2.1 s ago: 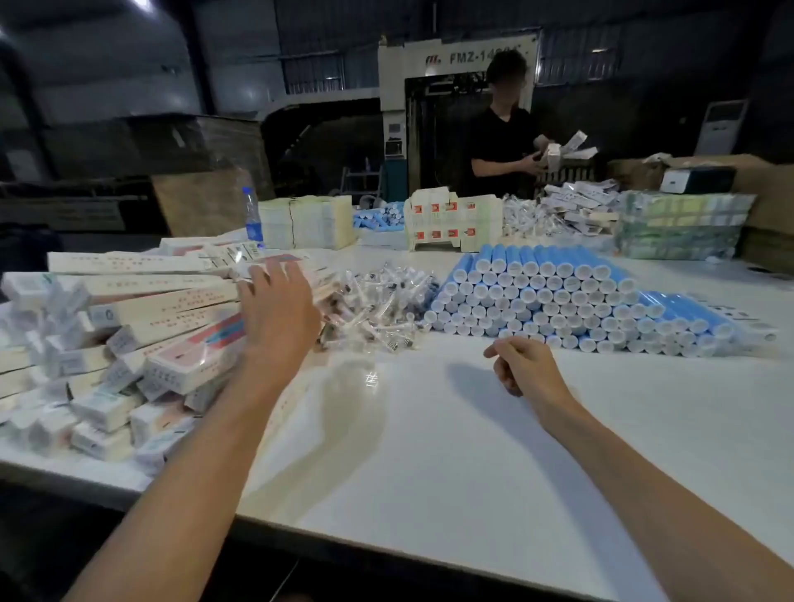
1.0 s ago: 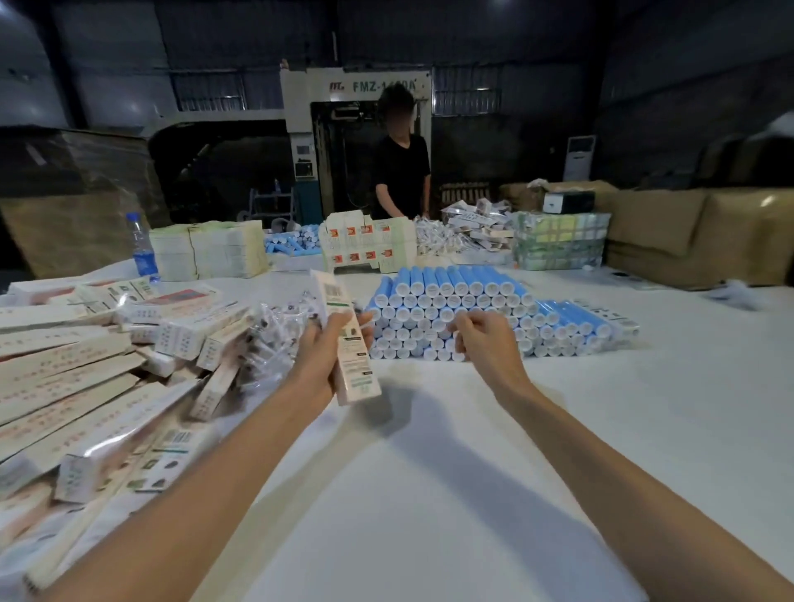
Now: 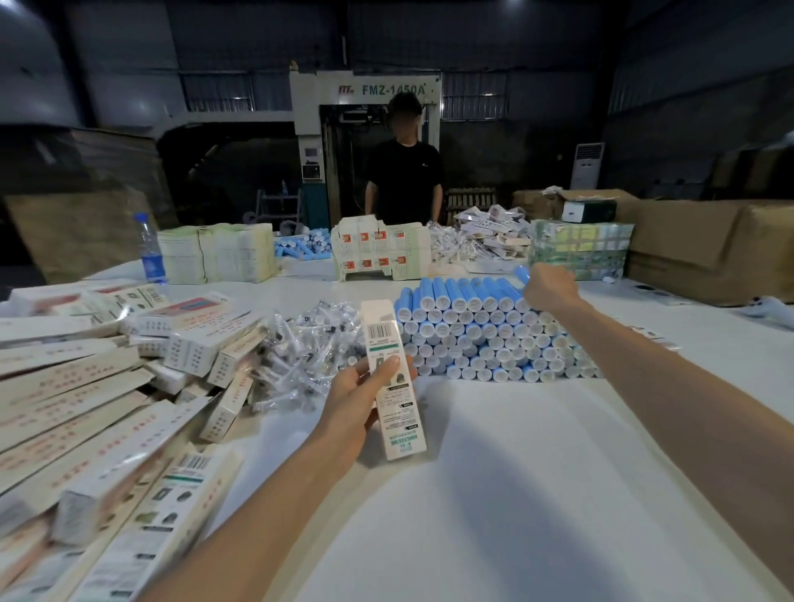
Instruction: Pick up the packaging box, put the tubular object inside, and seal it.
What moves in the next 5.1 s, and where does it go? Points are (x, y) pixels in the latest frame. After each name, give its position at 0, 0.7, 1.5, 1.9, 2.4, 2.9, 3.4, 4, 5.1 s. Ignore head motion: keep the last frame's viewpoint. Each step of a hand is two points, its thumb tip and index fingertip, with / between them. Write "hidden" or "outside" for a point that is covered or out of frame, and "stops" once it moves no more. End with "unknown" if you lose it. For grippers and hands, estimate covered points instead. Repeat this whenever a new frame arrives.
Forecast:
white printed packaging box: (393, 381) (417, 403) (289, 398) (293, 396) (424, 397) (436, 405) (438, 406) (443, 410) (439, 417)
blue tube with white cap: (525, 277) (443, 282) hidden hidden hidden hidden hidden hidden hidden
small clear-wrapped brush head: hidden hidden hidden (336, 366) (447, 259) (432, 317) hidden hidden hidden
left hand: (396, 361)/(401, 354) (431, 383)/(426, 369) (284, 369)/(286, 364) (291, 367)/(292, 359) (440, 379)/(432, 366) (446, 381)/(441, 366) (446, 379)/(427, 326) (453, 388)/(432, 334) (452, 384)/(415, 333)
right hand: (538, 288)/(539, 293) (433, 294)/(462, 227) (334, 382)/(332, 375) (348, 375)/(341, 370) (443, 274)/(456, 226) (417, 320)/(419, 312) (450, 363)/(449, 326) (461, 308)/(459, 297) (446, 330)/(442, 330)

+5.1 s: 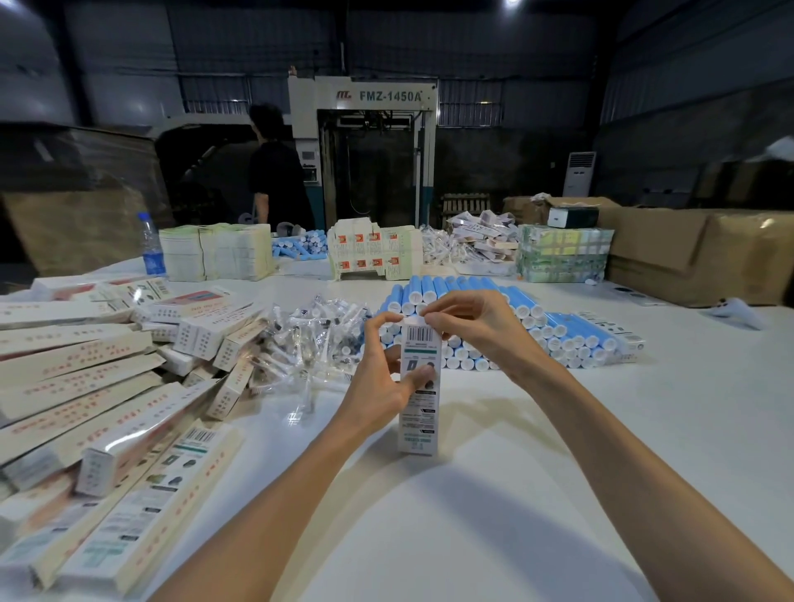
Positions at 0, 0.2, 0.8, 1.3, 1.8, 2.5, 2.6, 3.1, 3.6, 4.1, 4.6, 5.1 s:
white printed packaging box: (419, 387) (420, 388) (419, 387) (501, 397) outside outside outside hidden hidden hidden hidden hidden
white printed packaging box: (149, 432) (149, 432) (149, 432) (149, 432) (149, 432) (149, 432) (149, 432) (149, 432) (120, 419) (210, 399) (358, 361) (368, 362)
left hand: (433, 365)/(402, 320) (433, 367)/(409, 313) (426, 360)/(406, 316) (458, 404)/(443, 357) (518, 450)/(529, 451) (514, 458)/(534, 462) (516, 457)/(532, 461) (403, 426)/(410, 434) (202, 393)/(153, 378) (242, 367)/(197, 350) (389, 358)/(360, 337) (363, 344)/(372, 337)
right hand: (428, 317)/(424, 317) (434, 321)/(422, 319) (429, 340)/(429, 309) (495, 371)/(486, 372) (791, 433)/outside outside outside (406, 378)/(415, 397) (388, 406)/(394, 423) (389, 406)/(389, 422) (463, 300)/(458, 306) (489, 284)/(507, 292)

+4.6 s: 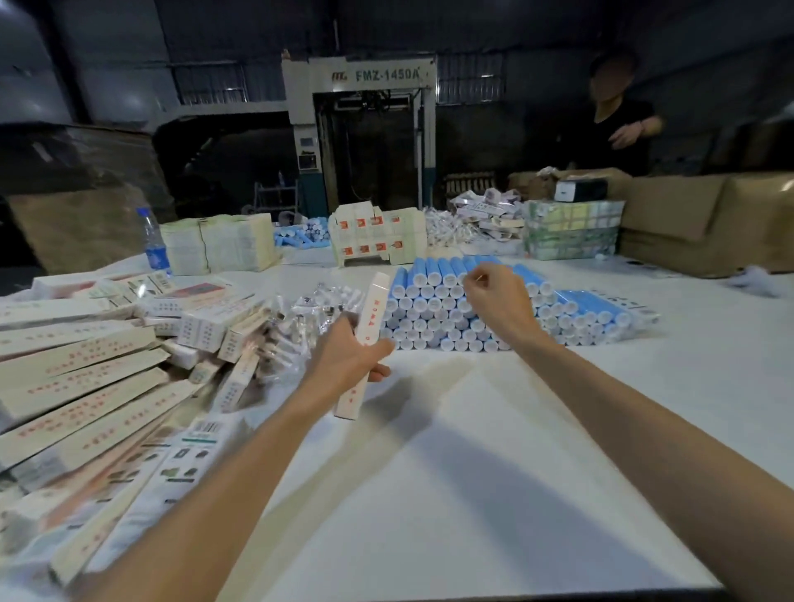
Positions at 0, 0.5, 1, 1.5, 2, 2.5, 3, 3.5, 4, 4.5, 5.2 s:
white printed packaging box: (363, 346) (372, 345) (389, 349) (396, 363) (391, 363) (300, 350) (306, 349) (387, 358) (435, 366) (428, 365) (433, 372)
blue tube with white cap: hidden (501, 265) (478, 219) (413, 255) (390, 290) hidden hidden hidden hidden hidden hidden
small clear-wrapped brush head: hidden hidden hidden hidden hidden hidden (345, 346) (446, 271) (441, 269) hidden hidden
left hand: (396, 342)/(365, 322) (369, 329)/(377, 322) (396, 346)/(383, 328) (404, 348)/(391, 328) (400, 347)/(389, 329) (301, 338)/(294, 334) (310, 334)/(304, 328) (393, 346)/(382, 328) (443, 349)/(434, 330) (437, 346)/(424, 327) (438, 353)/(421, 305)
right hand: (470, 279)/(465, 286) (496, 263)/(515, 270) (481, 235)/(503, 199) (407, 257)/(431, 182) (393, 293)/(385, 269) (362, 350)/(354, 344) (355, 357)/(354, 361) (443, 288)/(447, 235) (432, 266)/(432, 240) (442, 287)/(436, 278) (439, 337)/(437, 313)

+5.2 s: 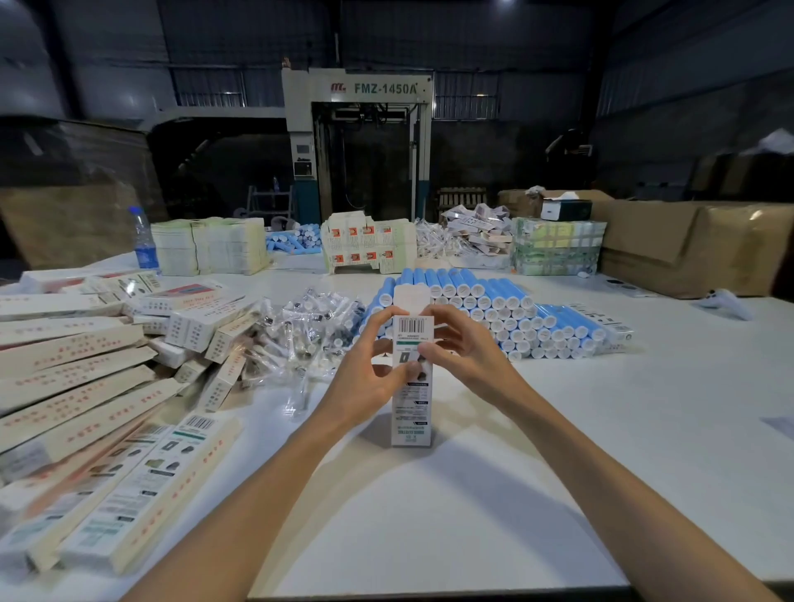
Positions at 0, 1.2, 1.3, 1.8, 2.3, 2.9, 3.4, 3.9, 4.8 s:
white printed packaging box: (412, 376) (404, 379) (403, 378) (401, 380) (403, 383) (403, 382) (405, 383) (406, 377) outside
left hand: (419, 360)/(405, 313) (420, 363)/(403, 312) (420, 364)/(401, 310) (424, 366)/(397, 307) (420, 363)/(397, 313) (404, 324)/(398, 312) (402, 323)/(399, 317) (373, 325)/(371, 320) (424, 415)/(444, 415)
right hand: (421, 344)/(420, 321) (418, 317)/(419, 310) (416, 317)/(418, 311) (416, 317)/(418, 315) (421, 323)/(414, 312) (420, 321)/(412, 311) (418, 322)/(410, 312) (407, 344)/(400, 319) outside

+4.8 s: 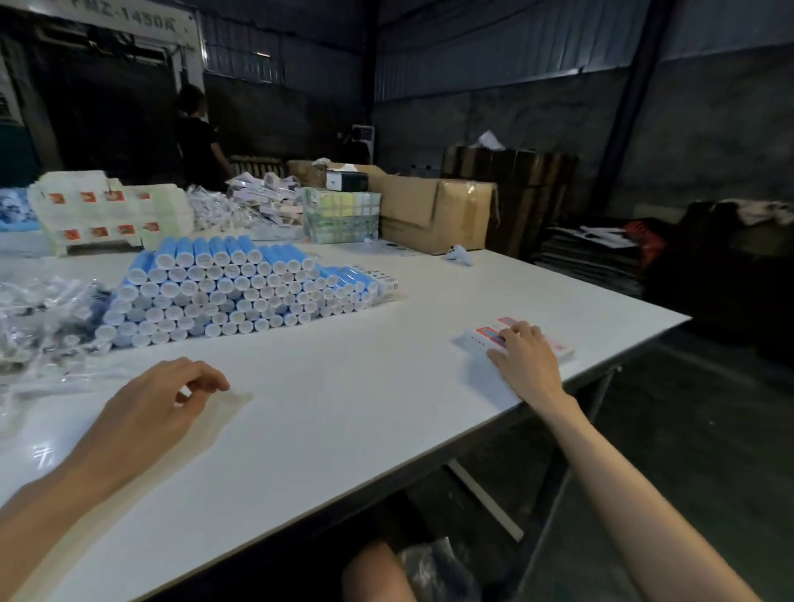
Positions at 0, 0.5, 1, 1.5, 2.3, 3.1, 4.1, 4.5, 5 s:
white printed packaging box: outside outside outside outside outside (81, 352) (71, 360) (55, 361) outside
blue tube with white cap: hidden hidden hidden hidden hidden (236, 249) (108, 205) (63, 256) hidden
left hand: (203, 393)/(224, 387) (196, 405)/(219, 393) (204, 377)/(208, 378) (60, 401)/(43, 391) outside (82, 326)/(81, 308) (100, 330)/(80, 301) (86, 327)/(70, 302) outside
right hand: (495, 349)/(504, 336) (505, 341)/(510, 329) (353, 300)/(351, 310) (164, 358)/(164, 367) (160, 365)/(154, 372) (235, 238)/(256, 249) (87, 223)/(137, 145) (49, 275)/(52, 228) (102, 354)/(104, 351)

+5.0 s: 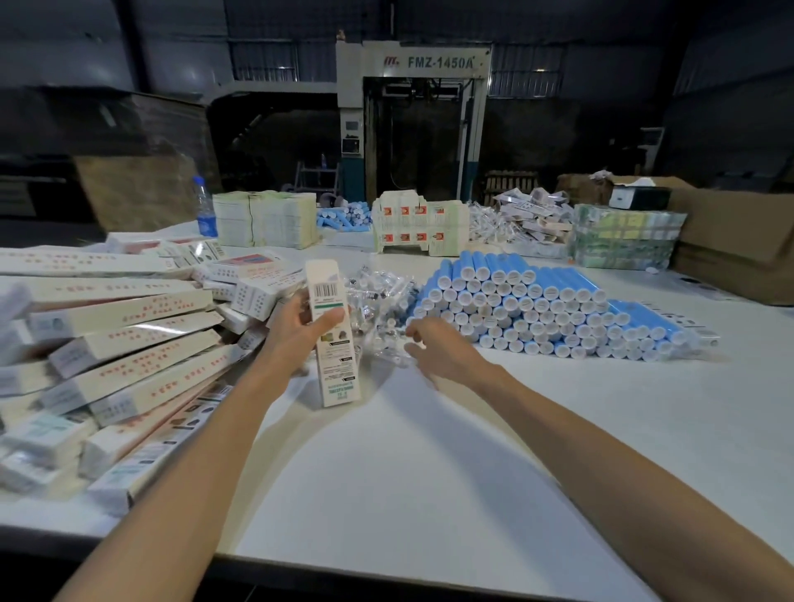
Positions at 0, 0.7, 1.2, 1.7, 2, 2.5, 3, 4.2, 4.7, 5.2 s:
white printed packaging box: (333, 335) (394, 353) (439, 360) (440, 363) (452, 361) (447, 362) (447, 365) (446, 368) (443, 370) (480, 366)
small clear-wrapped brush head: (399, 345) (440, 239) (439, 272) hidden hidden hidden hidden hidden hidden hidden
left hand: (341, 310)/(330, 294) (410, 328)/(397, 304) (457, 333)/(448, 314) (454, 333)/(432, 282) (464, 331)/(454, 295) (459, 335)/(449, 298) (461, 333)/(449, 293) (460, 333)/(443, 291) stops
right hand: (413, 342)/(412, 339) (467, 234)/(461, 222) (434, 282)/(435, 258) (459, 326)/(457, 293) (469, 324)/(465, 302) (467, 283)/(468, 279) (467, 278)/(469, 292) (460, 316)/(454, 298) (459, 318)/(457, 286) (473, 332)/(455, 330)

